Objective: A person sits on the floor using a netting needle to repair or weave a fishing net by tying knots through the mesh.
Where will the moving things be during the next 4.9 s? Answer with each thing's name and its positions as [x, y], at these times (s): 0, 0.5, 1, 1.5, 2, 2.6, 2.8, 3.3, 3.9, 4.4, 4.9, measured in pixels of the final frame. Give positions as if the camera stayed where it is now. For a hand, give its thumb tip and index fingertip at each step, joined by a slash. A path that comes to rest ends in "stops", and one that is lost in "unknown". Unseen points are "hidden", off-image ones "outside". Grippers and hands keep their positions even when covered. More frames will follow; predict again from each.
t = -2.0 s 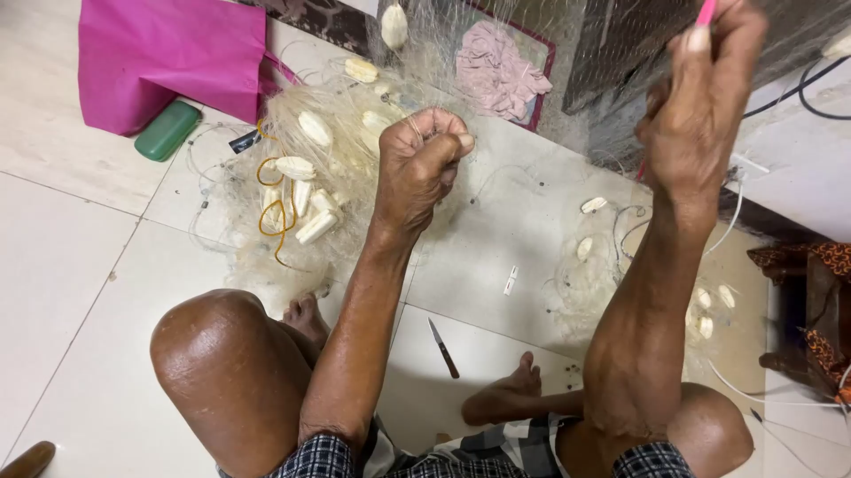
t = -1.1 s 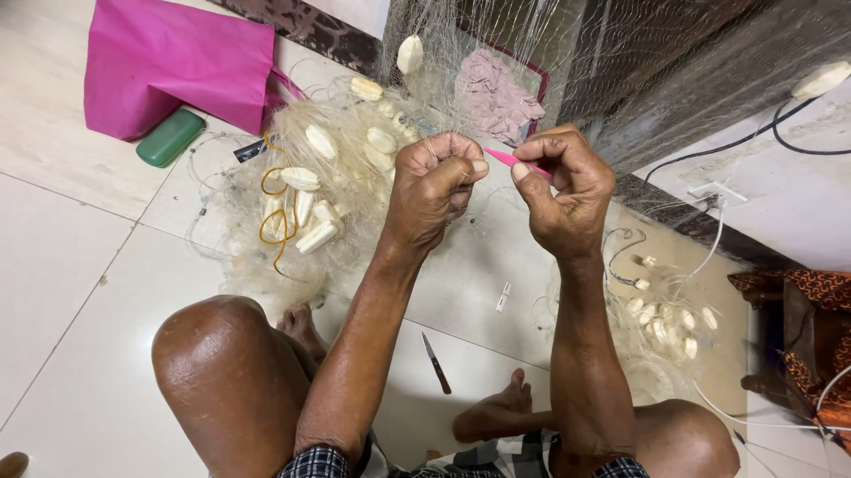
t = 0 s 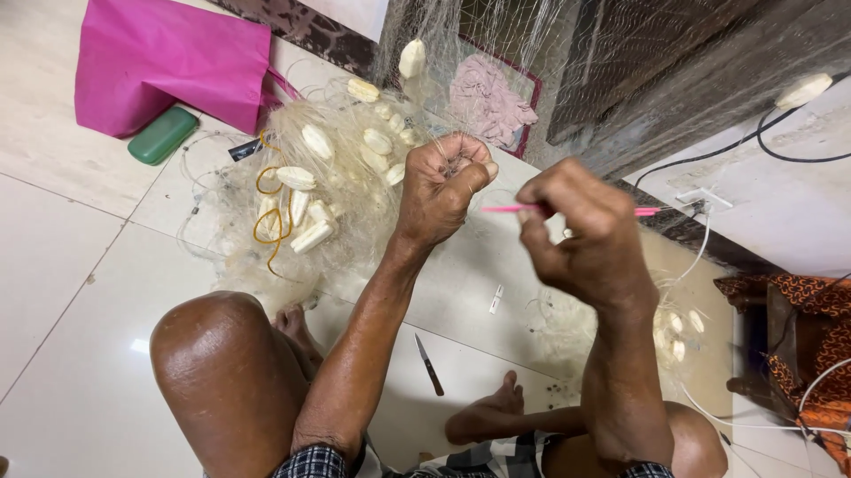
pink netting needle: [558, 210] [643, 264] [589, 374] [682, 444] [538, 464] [511, 468] [515, 476] [462, 462] [569, 430] [670, 111] [539, 174]
left hand: [485, 170]/[488, 173] [481, 173]/[480, 177] [465, 169]/[465, 172] [463, 168]/[460, 182] [482, 167]/[486, 173] [482, 185]/[483, 179] [476, 184]/[478, 174] [478, 188]/[475, 172] [475, 169]/[480, 169] [461, 165]/[468, 171] [486, 172]/[485, 180]
right hand: [527, 209]/[524, 213] [644, 261]/[615, 234] [568, 387]/[544, 375] [793, 465]/[758, 432] [512, 475]/outside [481, 468]/outside [482, 471]/outside [426, 468]/outside [530, 428]/[504, 437] [679, 125]/[642, 128] [508, 163]/[525, 165]

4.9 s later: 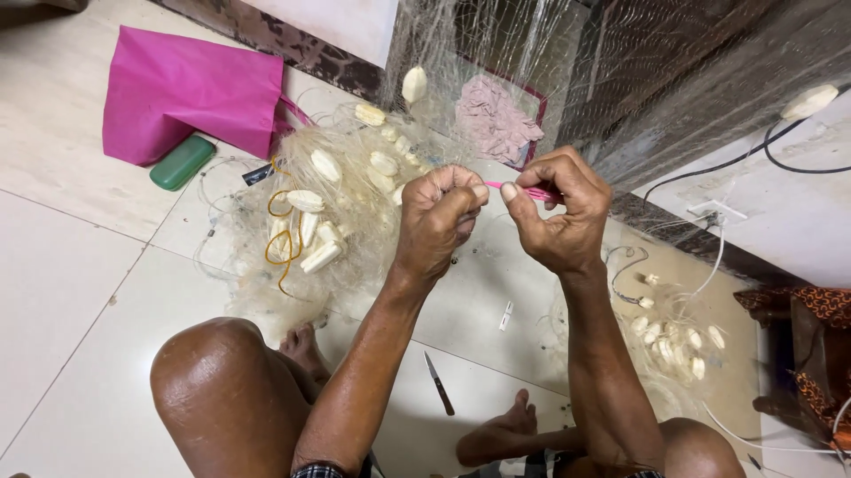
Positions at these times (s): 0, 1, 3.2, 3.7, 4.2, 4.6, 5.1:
pink netting needle: [535, 193] [559, 276] hidden hidden hidden [555, 453] [603, 273]
translucent fishing net with white floats: [388, 167] [396, 167] [388, 168] [387, 171] [387, 164] [368, 155] [375, 159]
left hand: [482, 192]/[481, 199] [493, 190]/[500, 200] [468, 190]/[466, 198] [467, 189]/[474, 201] [460, 181]/[465, 185] [443, 162]/[439, 166] [475, 184]/[465, 187]
right hand: [504, 182]/[521, 184] [544, 288]/[555, 266] unknown

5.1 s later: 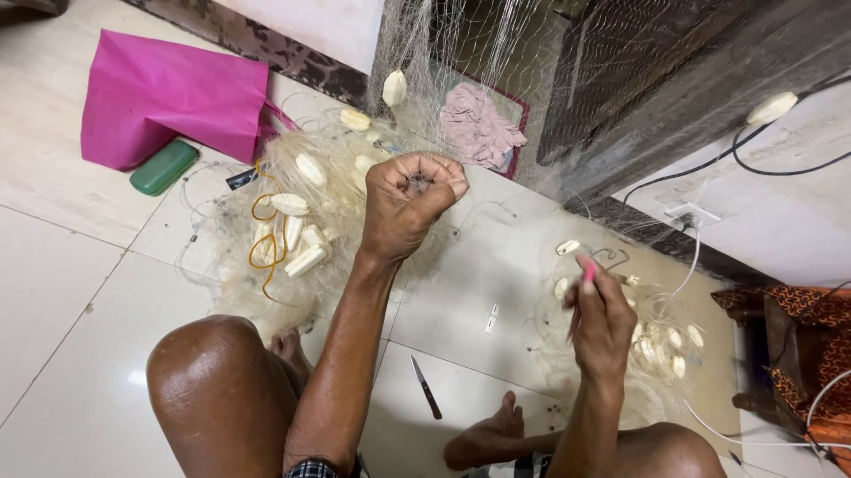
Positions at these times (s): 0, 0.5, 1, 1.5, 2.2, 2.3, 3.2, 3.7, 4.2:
pink netting needle: [588, 275] [506, 171] [495, 171] [558, 143] [564, 137] [578, 139] [483, 186] [497, 192] [512, 182]
left hand: [462, 187]/[452, 190] [466, 186]/[455, 190] [471, 186]/[459, 190] [475, 189]/[465, 193] [476, 192]/[464, 195] [475, 193]/[463, 196] [465, 177]/[459, 179] [481, 183]/[469, 186] [485, 184]/[486, 158]
right hand: [586, 284]/[579, 260] [496, 169]/[500, 161] [490, 171]/[497, 164] [511, 161]/[514, 168] [510, 158]/[512, 167] [518, 165]/[523, 177] [489, 187]/[483, 183] [503, 194]/[496, 189] [512, 189]/[509, 179]

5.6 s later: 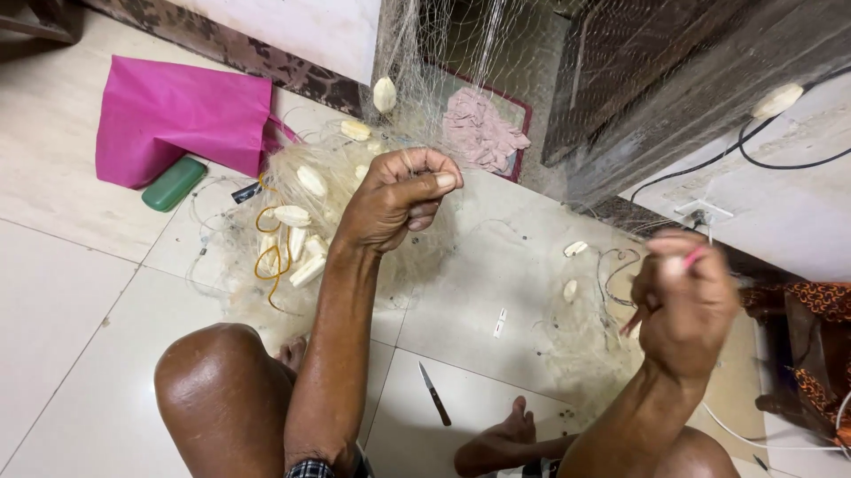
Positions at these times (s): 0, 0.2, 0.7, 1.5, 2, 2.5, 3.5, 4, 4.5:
pink netting needle: [672, 281] [627, 345] [692, 450] [446, 446] [522, 464] outside [403, 439] [378, 416] [556, 424]
translucent fishing net with white floats: [362, 170] [355, 173] [356, 175] [348, 180] [363, 161] [354, 187] [376, 197] [386, 195] [374, 188]
left hand: [446, 180]/[453, 180] [440, 184]/[447, 185] [440, 197]/[446, 194] [428, 195]/[436, 193] [435, 194]/[441, 192] [423, 187]/[419, 202] [460, 212]/[469, 209] [473, 212]/[475, 201] [448, 200]/[453, 198]
right hand: [665, 258]/[653, 247] [596, 350]/[579, 326] [689, 444]/[668, 433] [419, 439]/[406, 436] [504, 447]/[488, 436] outside outside outside/[250, 459] [500, 414]/[479, 417]

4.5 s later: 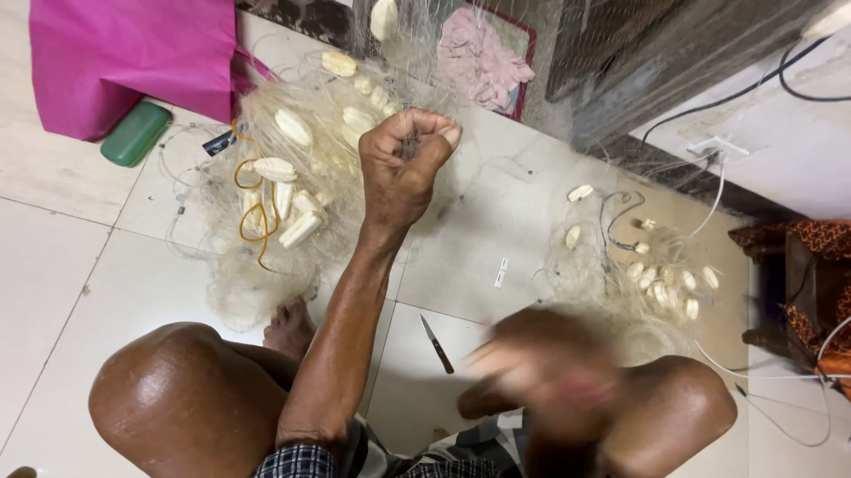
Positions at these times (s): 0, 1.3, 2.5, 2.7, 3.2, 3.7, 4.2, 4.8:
pink netting needle: [574, 390] [517, 138] [561, 160] [536, 179] [616, 238] [563, 333] [582, 366] [452, 371]
left hand: [447, 134]/[454, 131] [464, 141]/[462, 140] [464, 140]/[466, 147] [464, 142]/[469, 147] [455, 139]/[460, 142] [437, 130]/[443, 133] [442, 136]/[447, 140] [460, 147]/[467, 148]
right hand: [512, 380]/[488, 384] [496, 132]/[501, 123] [507, 168]/[497, 155] [482, 193]/[480, 191] [641, 264]/[602, 246] [533, 343]/[522, 314] [593, 335]/[594, 360] [428, 357]/[443, 388]

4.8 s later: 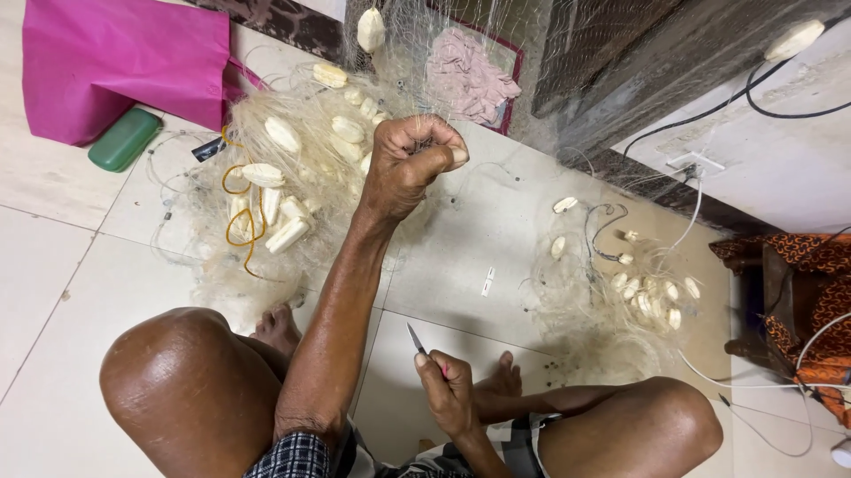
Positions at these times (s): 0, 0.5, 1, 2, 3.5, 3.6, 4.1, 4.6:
pink netting needle: [444, 374] [434, 381] [433, 394] [432, 459] hidden outside [513, 144] [512, 141]
left hand: [455, 156]/[461, 156] [472, 157]/[479, 161] [474, 162]/[483, 164] [472, 148]/[468, 146] [441, 140]/[446, 144] [445, 140]/[451, 146] [459, 145]/[468, 152] [467, 148]/[477, 152]
right hand: [421, 360]/[436, 391] [408, 366]/[426, 395] [408, 386]/[428, 412] [411, 461]/[452, 467] unknown

